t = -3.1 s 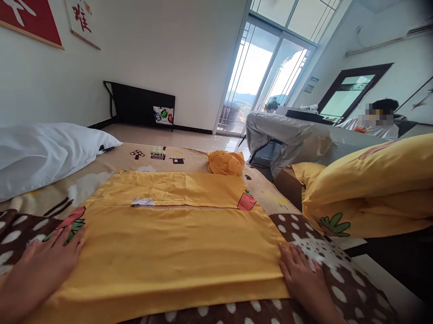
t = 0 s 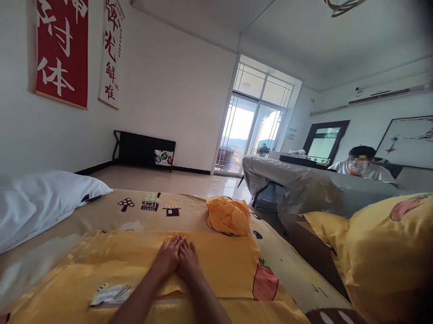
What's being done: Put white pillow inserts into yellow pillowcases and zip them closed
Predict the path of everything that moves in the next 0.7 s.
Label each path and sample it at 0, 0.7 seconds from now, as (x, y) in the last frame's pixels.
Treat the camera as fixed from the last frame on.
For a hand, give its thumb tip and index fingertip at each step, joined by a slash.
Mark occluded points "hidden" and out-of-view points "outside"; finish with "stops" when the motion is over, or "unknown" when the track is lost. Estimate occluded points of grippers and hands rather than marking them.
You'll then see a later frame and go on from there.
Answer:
left hand: (173, 248)/(181, 237) (84, 259)/(98, 253)
right hand: (180, 252)/(177, 238) (256, 259)/(252, 246)

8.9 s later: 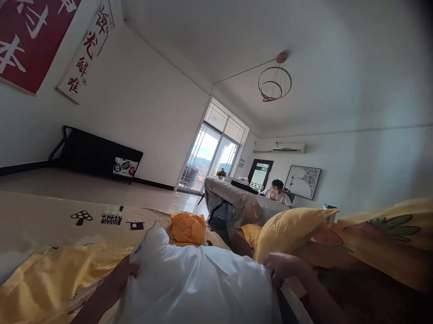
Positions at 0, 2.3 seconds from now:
white pillow insert: (200, 286) (240, 284)
left hand: (140, 274)/(146, 257) (147, 288)/(140, 294)
right hand: (274, 281)/(261, 270) (199, 236)/(196, 237)

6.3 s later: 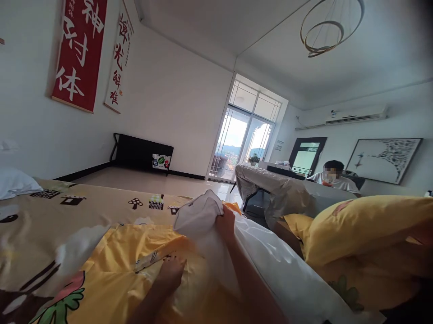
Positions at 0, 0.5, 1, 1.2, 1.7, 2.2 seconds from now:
yellow pillowcase with strawberry print: (149, 279) (144, 270) (146, 268) (147, 267) (131, 279) (136, 274)
white pillow insert: (260, 265) (259, 261) (258, 256) (258, 255) (240, 257) hidden
left hand: (175, 271)/(184, 262) (178, 264)/(180, 254) unknown

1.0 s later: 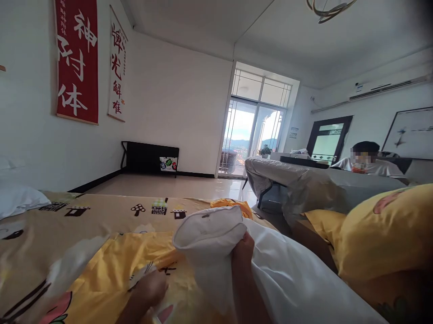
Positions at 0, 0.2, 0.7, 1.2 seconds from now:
yellow pillowcase with strawberry print: (140, 288) (140, 287) (123, 302) (126, 297)
white pillow insert: (271, 274) (269, 273) (248, 273) hidden
right hand: (232, 231)/(229, 229) (232, 231)/(231, 227) (188, 265)/(177, 266) unknown

